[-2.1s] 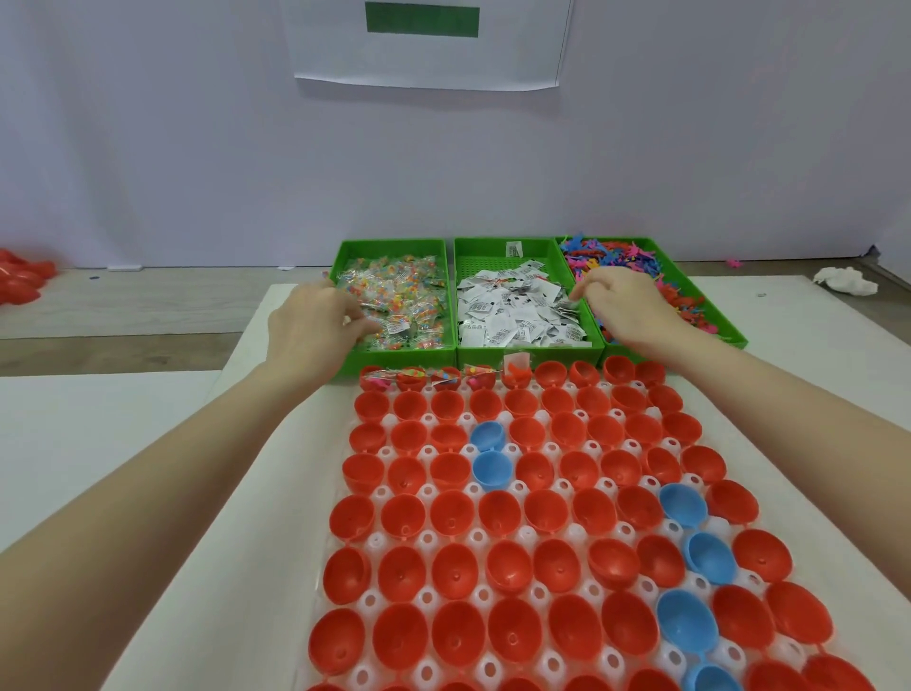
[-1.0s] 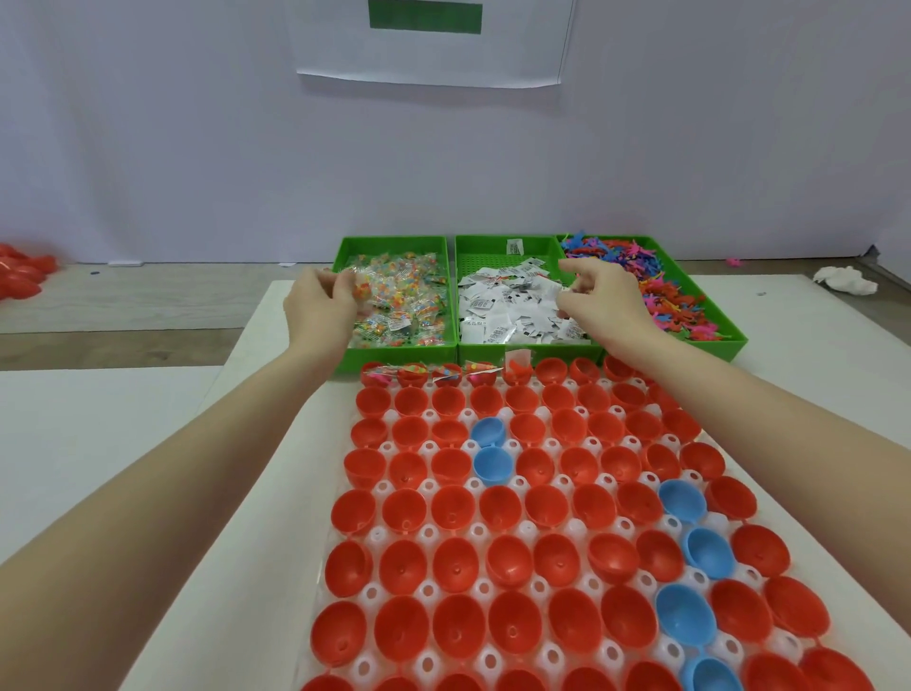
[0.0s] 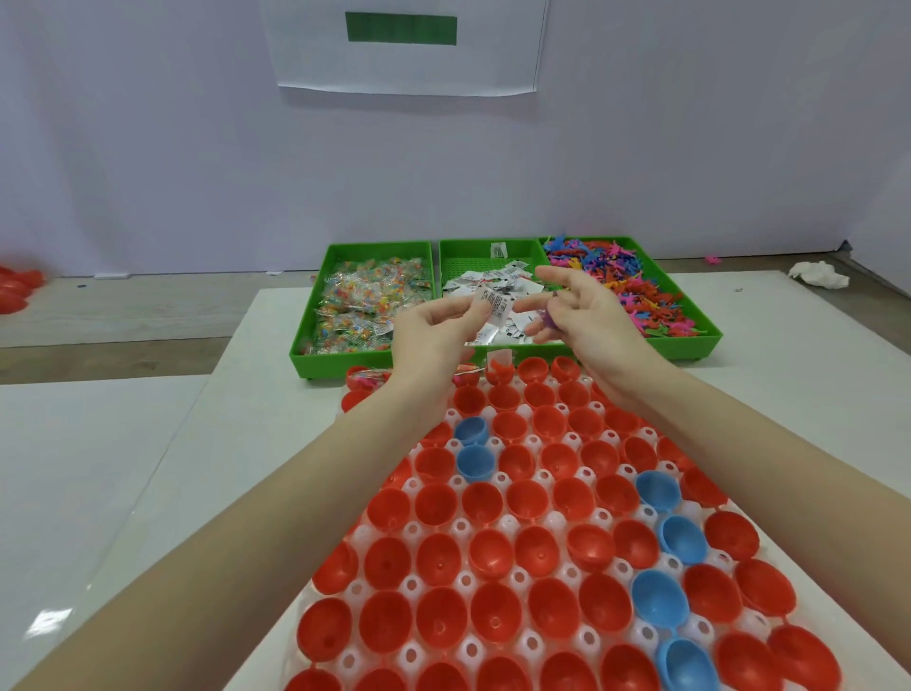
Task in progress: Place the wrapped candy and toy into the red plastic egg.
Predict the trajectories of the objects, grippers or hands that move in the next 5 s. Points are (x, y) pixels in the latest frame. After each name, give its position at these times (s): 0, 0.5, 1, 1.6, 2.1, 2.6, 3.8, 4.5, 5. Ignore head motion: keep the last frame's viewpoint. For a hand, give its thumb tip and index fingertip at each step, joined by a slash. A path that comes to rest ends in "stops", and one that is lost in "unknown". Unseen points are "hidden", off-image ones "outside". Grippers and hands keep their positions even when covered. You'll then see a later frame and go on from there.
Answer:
small purple plastic toy: (549, 319) (512, 311) (508, 317) (534, 333) (537, 357) hidden (532, 367) stops
small white printed packet: (491, 301) (499, 305) (518, 315) (539, 325) (531, 347) hidden (532, 359) stops
left hand: (491, 297)/(490, 299) (506, 320)/(500, 309) (503, 317)/(511, 311) (535, 337)/(507, 307) (552, 373)/(528, 330) (546, 371)/(521, 338) (483, 271)/(458, 287) (358, 337)/(362, 324) (371, 333)/(335, 338)
right hand: (548, 298)/(533, 267) (497, 321)/(511, 259) (507, 304)/(489, 295) (537, 336)/(528, 320) (545, 362)/(527, 341) (530, 365)/(518, 352) (630, 322)/(641, 319) (594, 264)/(611, 302) (480, 331)/(524, 327)

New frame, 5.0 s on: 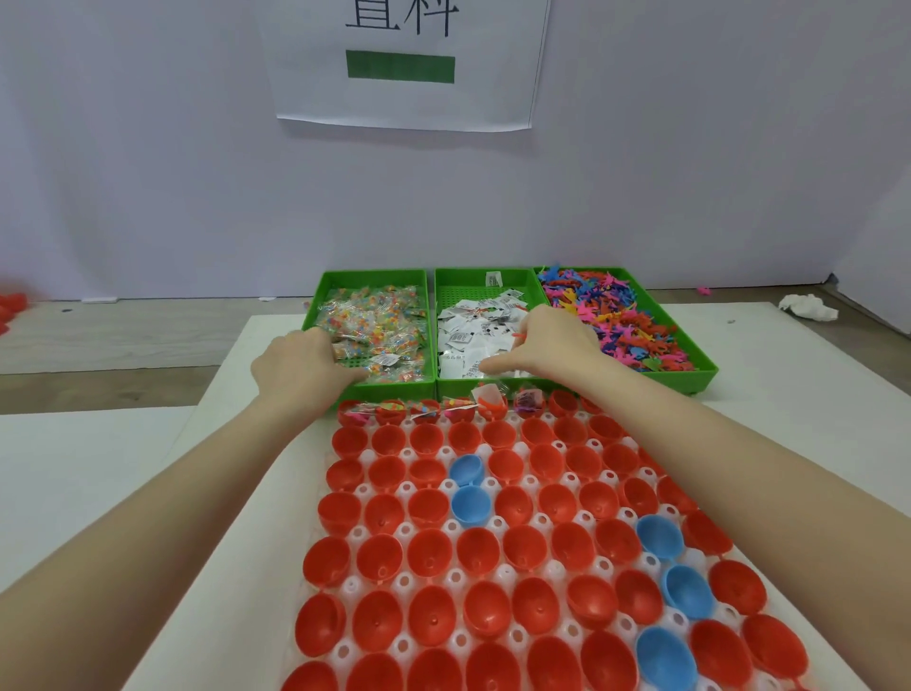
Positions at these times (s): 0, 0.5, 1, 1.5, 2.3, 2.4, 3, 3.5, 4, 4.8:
small orange plastic toy: hidden hidden (560, 319) (560, 321) (561, 324) (565, 342) (567, 390) hidden hidden (567, 404)
small white printed packet: hidden (499, 326) (518, 345) (534, 338) (557, 317) (560, 334) (561, 386) hidden hidden (571, 395)
left hand: (364, 364)/(327, 369) (353, 336)/(347, 339) (503, 298)/(518, 339) (527, 332)/(531, 332) (546, 318)/(566, 315) (549, 326)/(547, 308) (576, 387)/(555, 344) (568, 398)/(561, 350) (566, 393)/(558, 352) (396, 322)/(386, 333)
right hand: (475, 363)/(519, 359) (505, 315)/(522, 337) (511, 324)/(519, 343) (559, 315)/(524, 298) (558, 325)/(558, 291) (559, 339)/(557, 316) (572, 383)/(563, 376) (575, 392)/(554, 399) (558, 401)/(554, 392) (619, 359)/(636, 345)

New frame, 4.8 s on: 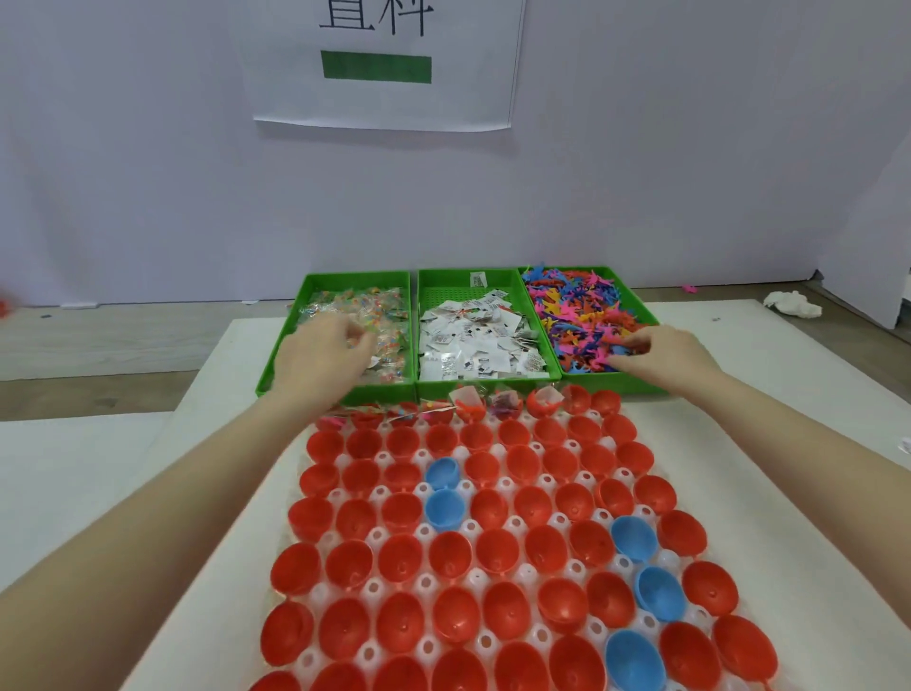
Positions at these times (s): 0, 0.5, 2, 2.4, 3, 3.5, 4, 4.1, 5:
small blue plastic toy: hidden hidden hidden (602, 346) (587, 396) (584, 372) (617, 374) (608, 379) hidden
small white printed packet: hidden hidden (496, 376) (519, 380) (539, 362) (570, 364) (601, 376) (594, 381) hidden
candy in clear wrapper: hidden hidden (473, 381) (498, 402) (535, 383) (560, 376) hidden hidden hidden
left hand: (374, 324)/(366, 336) (316, 367)/(319, 373) (472, 343)/(483, 365) (513, 370)/(529, 382) (529, 343)/(554, 349) (560, 341)/(590, 335) (596, 385)/(558, 358) (596, 399)/(552, 379) (586, 398)/(551, 387)
right hand: (601, 358)/(619, 344) (629, 314)/(636, 340) (497, 377)/(512, 381) (518, 354)/(512, 344) (544, 384)/(545, 315) (566, 329)/(563, 308) (603, 357)/(594, 360) (593, 362)/(587, 369) (574, 385)/(566, 383)

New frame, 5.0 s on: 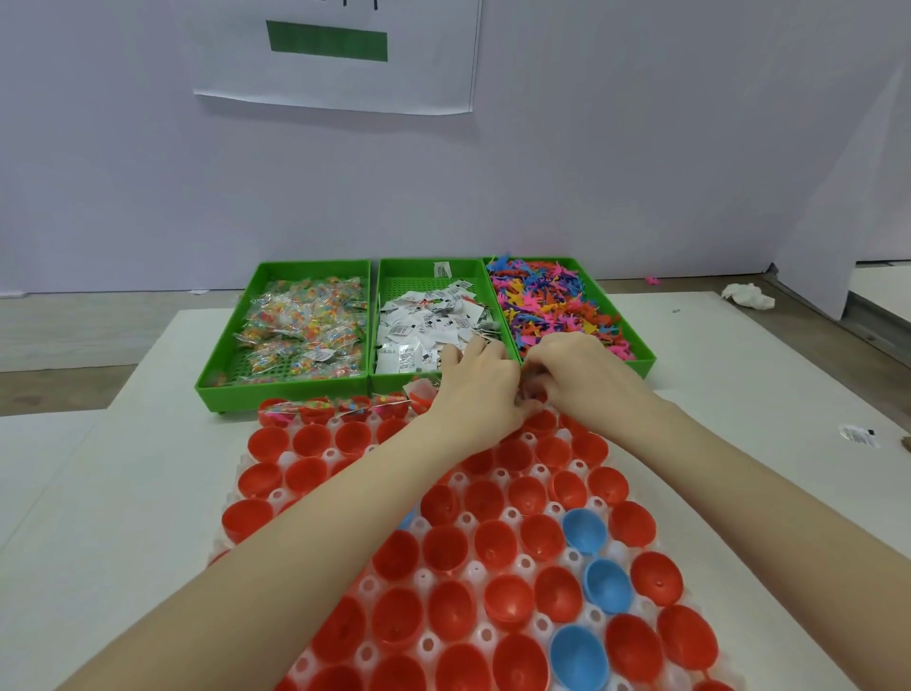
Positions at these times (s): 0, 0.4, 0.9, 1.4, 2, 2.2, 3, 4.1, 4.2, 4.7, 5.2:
small red plastic toy: hidden hidden hidden hidden hidden hidden hidden (584, 334) (593, 339) (583, 334) (603, 349)
small white printed packet: hidden hidden hidden hidden hidden hidden (451, 289) (546, 346) (557, 343) (574, 326) (594, 349)
left hand: (544, 389)/(511, 379) (544, 389)/(511, 374) (462, 299)/(442, 311) (308, 360)/(288, 351) (285, 323)/(289, 319) (316, 320)/(313, 298) (381, 324)/(391, 310) (537, 338)/(542, 339) (551, 336)/(559, 336) (569, 330)/(572, 325) (569, 360)/(569, 340)
right hand: (533, 376)/(525, 374) (519, 380)/(530, 356) (568, 326)/(581, 317) (570, 317)/(576, 312) (573, 289)/(561, 308) (454, 325)/(483, 342) (434, 300)/(461, 322) (583, 347)/(577, 290) (586, 364)/(589, 320) (570, 346)/(580, 330) (585, 360)/(590, 341)

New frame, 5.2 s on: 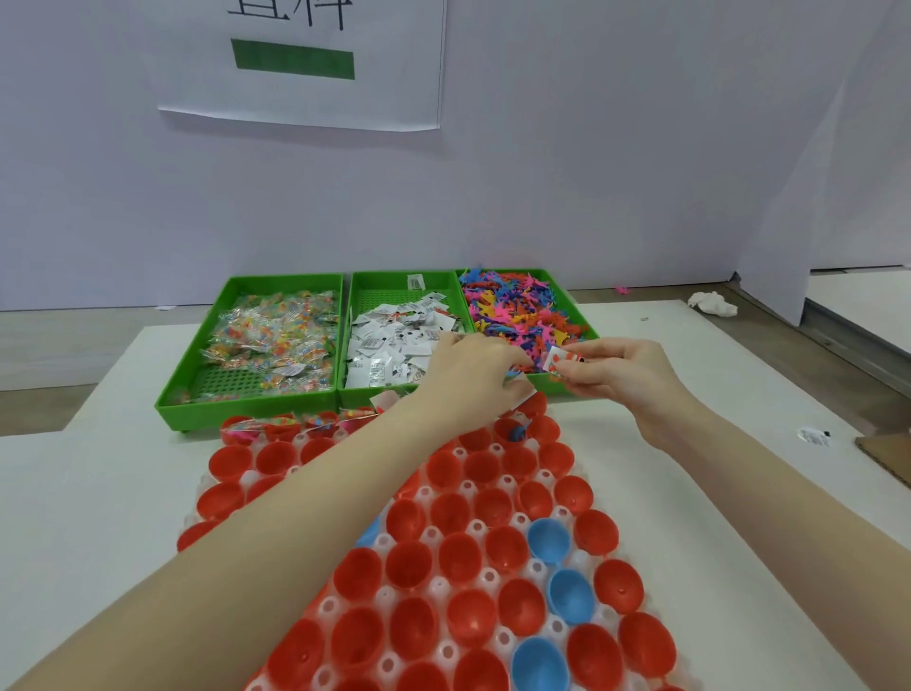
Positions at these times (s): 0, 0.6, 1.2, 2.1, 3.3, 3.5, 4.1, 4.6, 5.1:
small blue plastic toy: (518, 433) (518, 433) hidden hidden hidden hidden hidden hidden (498, 397)
small red plastic toy: (568, 359) (544, 376) hidden hidden hidden hidden hidden hidden hidden
small white printed packet: (559, 359) (539, 383) hidden hidden hidden hidden hidden hidden hidden
left hand: (536, 370)/(537, 350) (512, 384)/(521, 367) (514, 391)/(510, 384) (517, 391)/(511, 384) (510, 388)/(500, 380) (511, 395)/(501, 382) (518, 415)/(501, 387) (515, 414)/(494, 385) (510, 417)/(488, 389)
right hand: (551, 369)/(555, 351) (528, 389)/(527, 378) (527, 398)/(515, 381) (526, 398)/(519, 372) (503, 394)/(505, 393) (504, 398)/(502, 398) (510, 423)/(511, 410) (503, 432)/(518, 427) (501, 380)/(503, 385)

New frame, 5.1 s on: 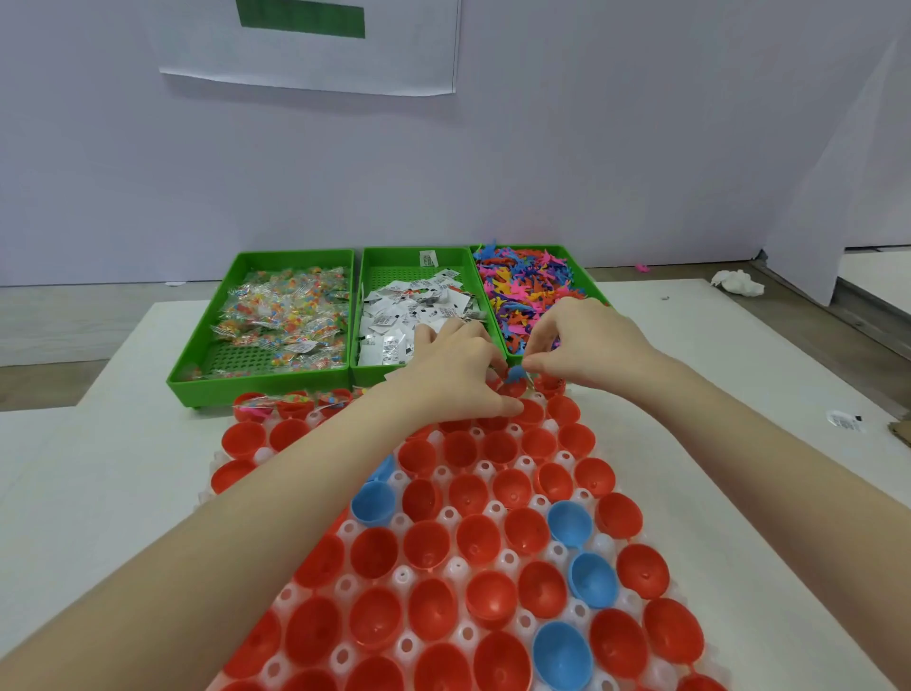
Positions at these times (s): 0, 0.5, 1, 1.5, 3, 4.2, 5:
candy in clear wrapper: hidden hidden hidden hidden hidden (577, 390) (582, 320)
left hand: (528, 397)/(505, 368) (523, 364)/(508, 366) (521, 365)/(507, 361) (520, 366)/(508, 365) (526, 378)/(514, 374) (529, 344)/(511, 319) (574, 296)/(589, 321)
right hand: (519, 359)/(521, 364) (523, 353)/(504, 356) (533, 359)/(502, 352) (580, 311)/(550, 317) (532, 389)/(527, 367) (611, 363)/(611, 372) (525, 334)/(542, 320)

